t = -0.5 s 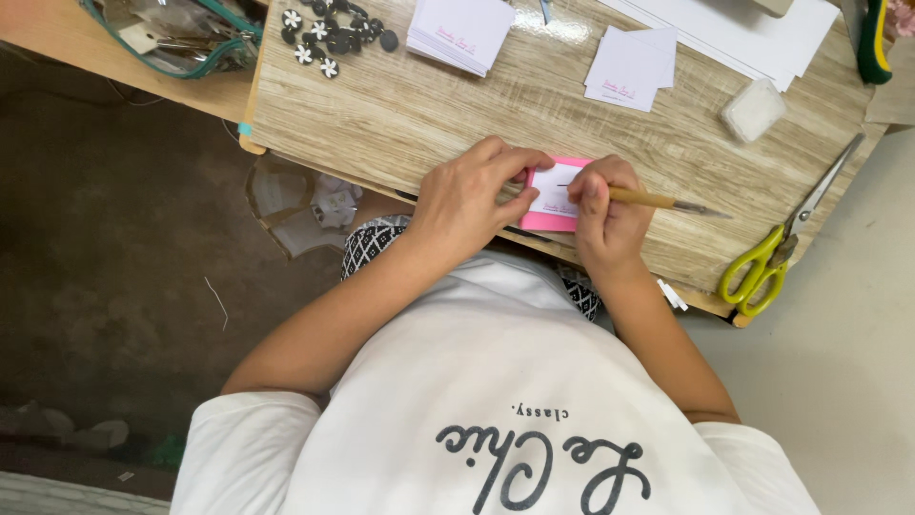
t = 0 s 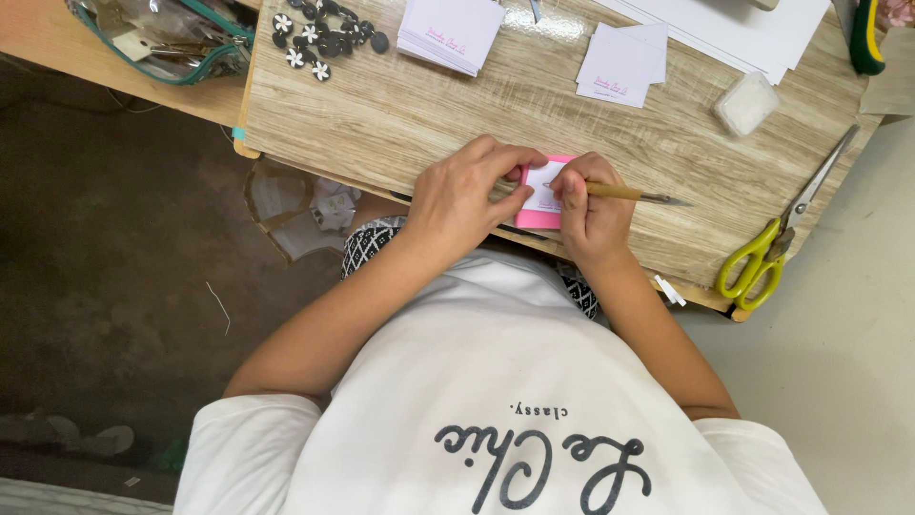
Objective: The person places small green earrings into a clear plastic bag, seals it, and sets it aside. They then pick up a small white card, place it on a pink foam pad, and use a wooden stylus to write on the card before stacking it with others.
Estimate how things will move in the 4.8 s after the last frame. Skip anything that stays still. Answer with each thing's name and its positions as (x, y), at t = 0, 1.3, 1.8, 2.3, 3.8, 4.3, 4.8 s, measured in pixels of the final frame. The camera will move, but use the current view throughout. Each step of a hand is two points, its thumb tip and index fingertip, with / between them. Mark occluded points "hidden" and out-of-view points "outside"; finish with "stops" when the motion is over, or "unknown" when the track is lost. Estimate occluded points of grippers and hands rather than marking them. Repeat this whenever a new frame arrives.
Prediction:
wooden stylus: (618, 192) (583, 206) (626, 208) (613, 209) (667, 190) (693, 191) (649, 189)
left hand: (527, 196)/(538, 165) (529, 197)/(538, 165) (531, 195)/(539, 165) (530, 197)/(539, 165) (528, 231)/(543, 151) (526, 215)/(534, 151) (522, 213)/(535, 148)
right hand: (568, 175)/(553, 188) (549, 184)/(547, 192) (579, 188)/(562, 202) (570, 189)/(553, 203) (626, 177)/(590, 193) (657, 174)/(617, 182) (606, 166)/(585, 180)

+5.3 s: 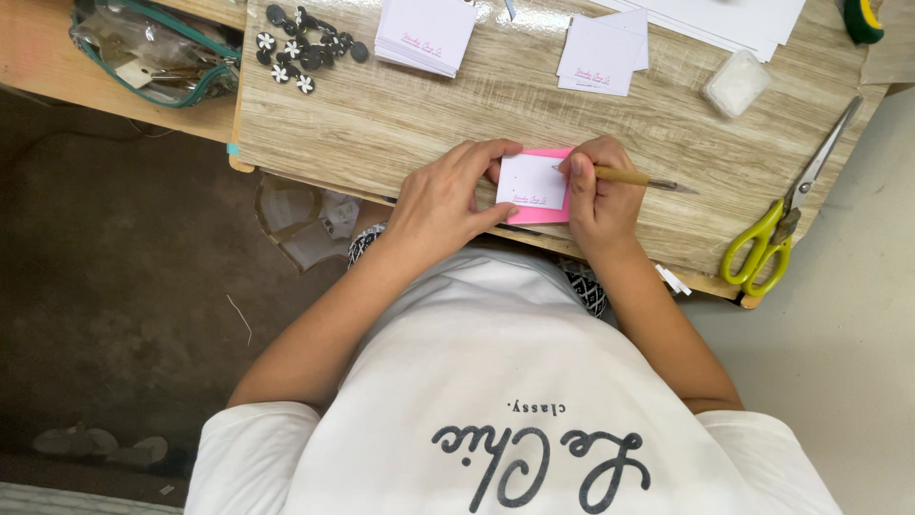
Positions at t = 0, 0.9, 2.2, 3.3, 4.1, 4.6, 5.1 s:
wooden stylus: (623, 176) (627, 184) (651, 178) (644, 194) (625, 133) (598, 114) hidden
small white card: (532, 182) (531, 183) (532, 181) (532, 181) (550, 165) (534, 133) (418, 47)
left hand: (510, 210)/(515, 145) (515, 212)/(532, 161) (516, 214)/(525, 154) (516, 214)/(525, 151) (519, 164)/(523, 149) (502, 136)/(501, 121) (390, 60)/(380, 42)
right hand: (580, 156)/(567, 170) (581, 165)/(565, 181) (610, 165)/(583, 181) (600, 181)/(575, 195) (615, 135)/(624, 122) (590, 117)/(598, 101) (525, 35)/(532, 22)

